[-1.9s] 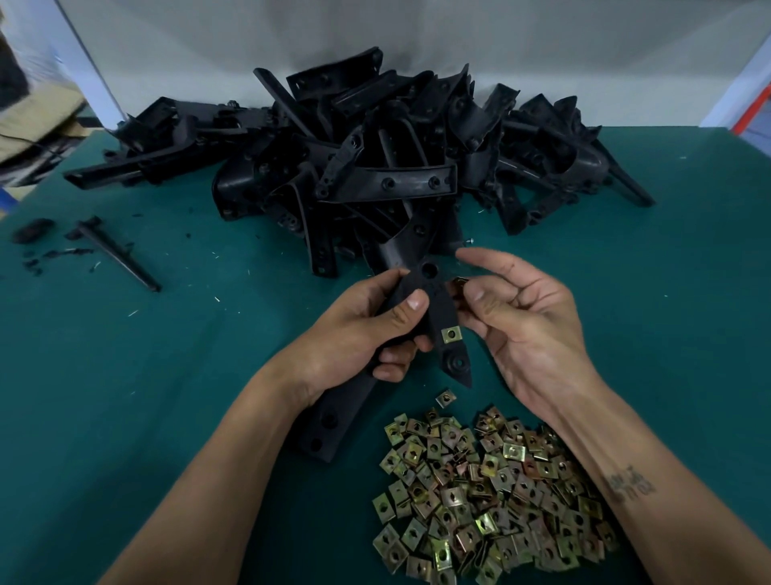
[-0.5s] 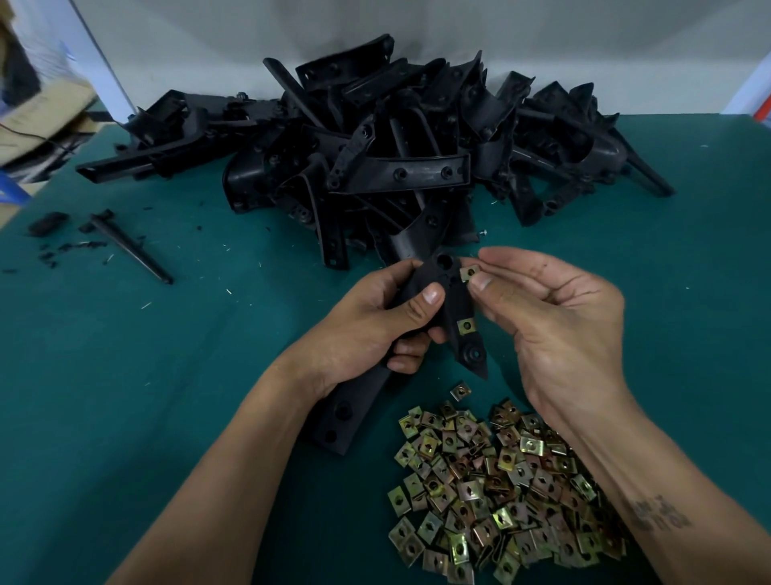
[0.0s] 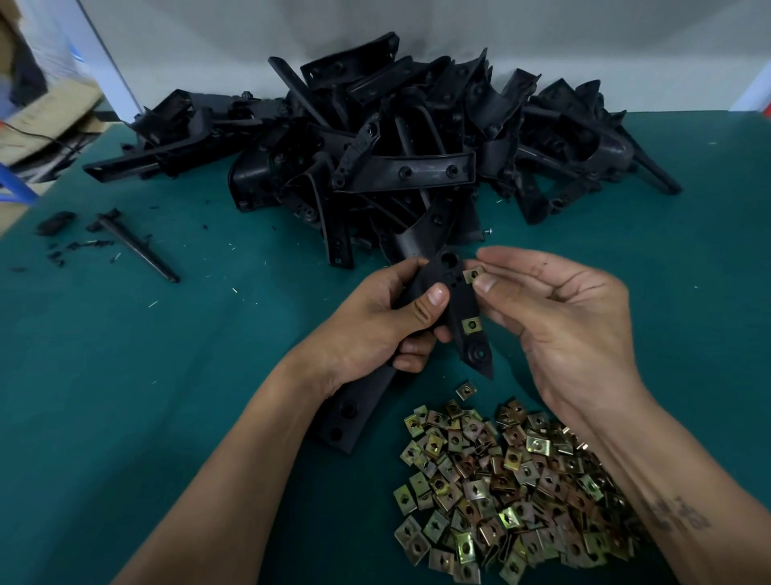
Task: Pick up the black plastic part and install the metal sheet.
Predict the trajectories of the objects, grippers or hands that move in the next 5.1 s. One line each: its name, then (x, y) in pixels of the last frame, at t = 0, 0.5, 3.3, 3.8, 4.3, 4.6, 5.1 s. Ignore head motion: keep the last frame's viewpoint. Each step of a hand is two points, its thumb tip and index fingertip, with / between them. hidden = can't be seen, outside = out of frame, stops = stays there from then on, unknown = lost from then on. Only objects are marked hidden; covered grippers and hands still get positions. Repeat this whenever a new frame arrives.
black plastic bracket: (407, 330) (405, 330) outside hidden hidden hidden hidden
black plastic bracket: (551, 189) (551, 189) (551, 189) (551, 189) (551, 189) (551, 189) (603, 183)
right hand: (481, 283)/(482, 253) (480, 281)/(476, 267) outside unknown

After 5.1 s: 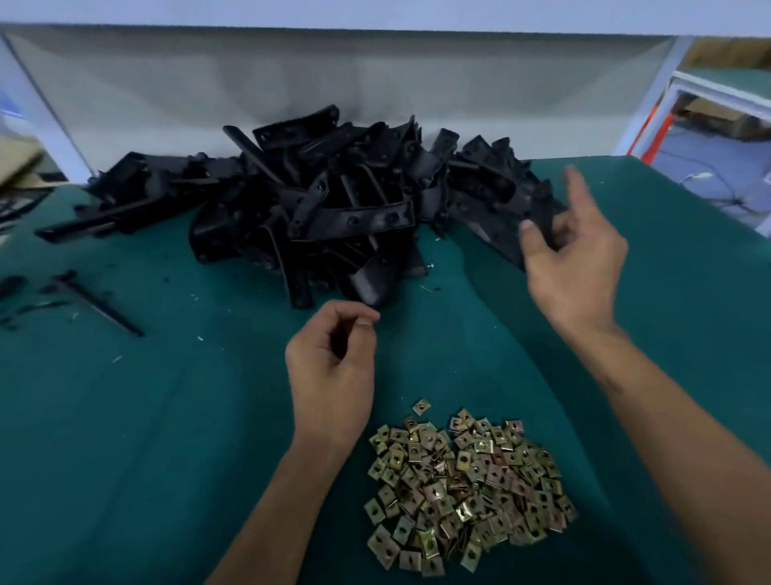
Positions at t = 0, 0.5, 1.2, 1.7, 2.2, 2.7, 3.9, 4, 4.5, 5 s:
black plastic bracket: (512, 223) (368, 318) (366, 337) (375, 337) (373, 336) (375, 336) (375, 340) (373, 339) (380, 340) (382, 346)
brass metal clip: (422, 406) (422, 406) (435, 341) (420, 320) (421, 322) (416, 325) (414, 338) (412, 339) (418, 341) (421, 341)
left hand: (364, 323)/(380, 322) (405, 302)/(369, 324) (388, 320)/(360, 348) (402, 332)/(367, 341) (400, 330)/(361, 344) (400, 331)/(361, 351) (395, 330)/(362, 350) (383, 329)/(358, 354) (404, 339)/(369, 361) (417, 338)/(377, 357)
right hand: (529, 217)/(564, 169) (412, 295)/(410, 278) (435, 345)/(428, 330) (424, 324)/(420, 313) (427, 321)/(429, 314) (421, 325)/(423, 314) (409, 350)/(425, 347) (407, 349)/(424, 346) (415, 336)/(419, 352) (415, 332)/(411, 344)

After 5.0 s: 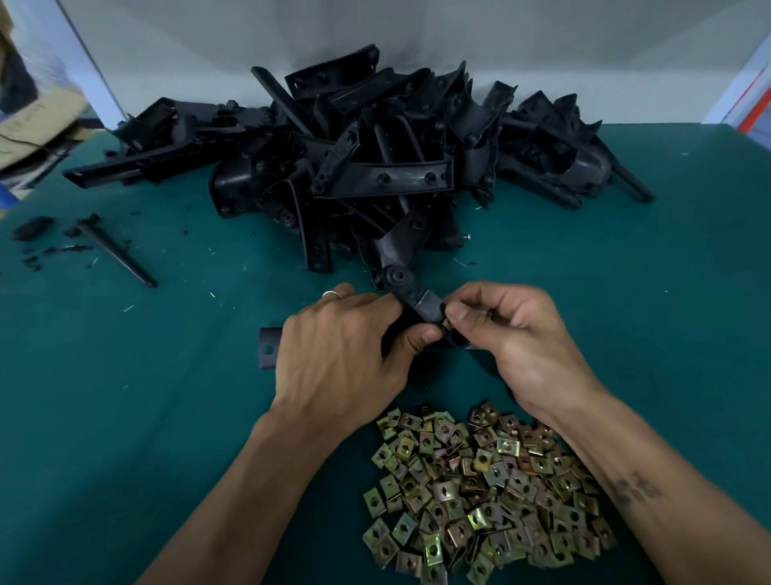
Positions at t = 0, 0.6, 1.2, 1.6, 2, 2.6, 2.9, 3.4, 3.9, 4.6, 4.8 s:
black plastic bracket: (400, 321) (396, 322) (394, 321) (389, 318) (384, 316) (364, 309) (396, 326) (406, 334) stops
brass metal clip: (446, 318) (445, 322) (440, 328) (438, 317) (431, 312) (409, 292) (447, 339) (455, 358) stops
brass metal clip: hidden hidden hidden hidden hidden (430, 392) (472, 311) (437, 306) (455, 287) (444, 306) (441, 304)
left hand: (441, 315)/(394, 333) (432, 315)/(387, 332) (426, 315)/(387, 330) (421, 309)/(373, 335) (413, 302)/(368, 328) (373, 277)/(344, 334) (416, 306)/(376, 348) (431, 324)/(389, 359) stops
right hand: (439, 308)/(434, 321) (449, 311)/(442, 314) (442, 315)/(433, 328) (428, 331)/(441, 322) (436, 335)/(422, 307) (432, 391)/(435, 397) (478, 318)/(472, 317) (445, 307)/(437, 296) (454, 301)/(448, 280) (444, 297)/(452, 303) (440, 299)/(438, 302)

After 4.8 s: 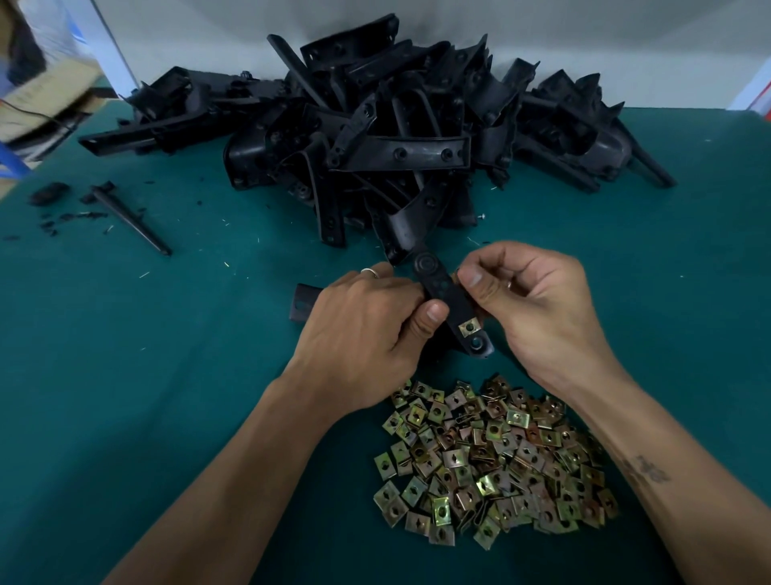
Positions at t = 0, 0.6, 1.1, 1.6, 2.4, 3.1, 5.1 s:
black plastic bracket: (422, 304) (420, 305) (424, 307) (424, 306) (423, 309) (419, 314) outside
brass metal clip: (458, 276) (454, 276) (460, 290) (458, 284) (447, 283) (441, 290) hidden
left hand: (444, 291)/(404, 328) (445, 293)/(404, 325) (450, 296)/(404, 325) (450, 297)/(406, 327) (442, 294)/(401, 326) (394, 323)/(400, 322) outside
right hand: (457, 271)/(455, 275) (460, 270)/(454, 299) (466, 281)/(478, 315) (466, 275)/(471, 310) (448, 284)/(449, 308) (431, 300)/(456, 292) outside

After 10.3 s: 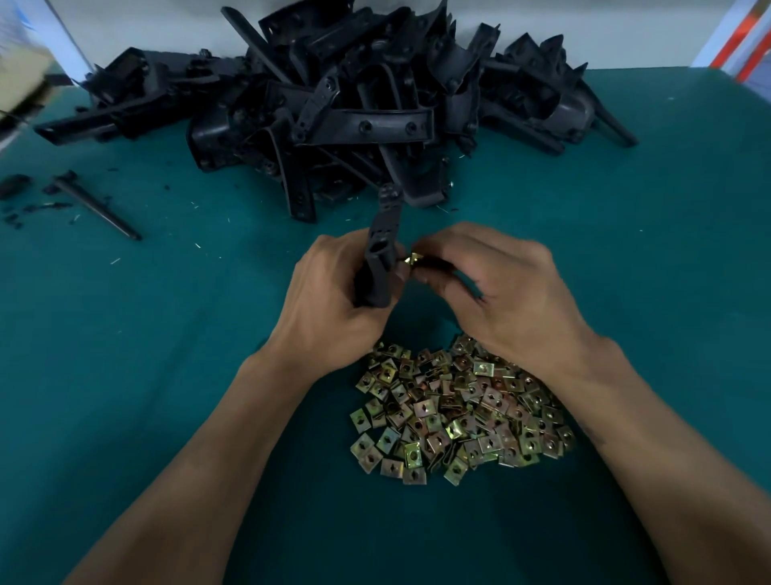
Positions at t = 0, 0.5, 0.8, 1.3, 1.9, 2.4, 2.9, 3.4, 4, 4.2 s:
black plastic bracket: (373, 265) (379, 276) (370, 247) (385, 254) (389, 260) (384, 258) (382, 257) (374, 258) (369, 256) (397, 271)
brass metal clip: (416, 257) (458, 256) (470, 241) (453, 242) (442, 256) (432, 257) (436, 256) (425, 259) (420, 257) (445, 286)
brass metal clip: (408, 261) (413, 287) (432, 333) (432, 333) (432, 333) (432, 333) (432, 333) (432, 333) (444, 299) (488, 232)
left hand: (396, 263)/(394, 271) (402, 276)/(385, 290) (438, 272)/(397, 249) (423, 256)/(397, 251) (423, 260)/(406, 252) (416, 254)/(401, 240) (413, 252)/(396, 254) (396, 238)/(373, 267) (382, 229)/(359, 275) (410, 246)/(382, 285)
right hand: (425, 259)/(424, 244) (461, 260)/(457, 245) (470, 248)/(475, 229) (460, 245)/(458, 228) (443, 256)/(450, 241) (457, 242)/(437, 253) (425, 280)/(442, 256) (421, 274)/(431, 248) (448, 309)/(449, 296) (490, 242)/(486, 229)

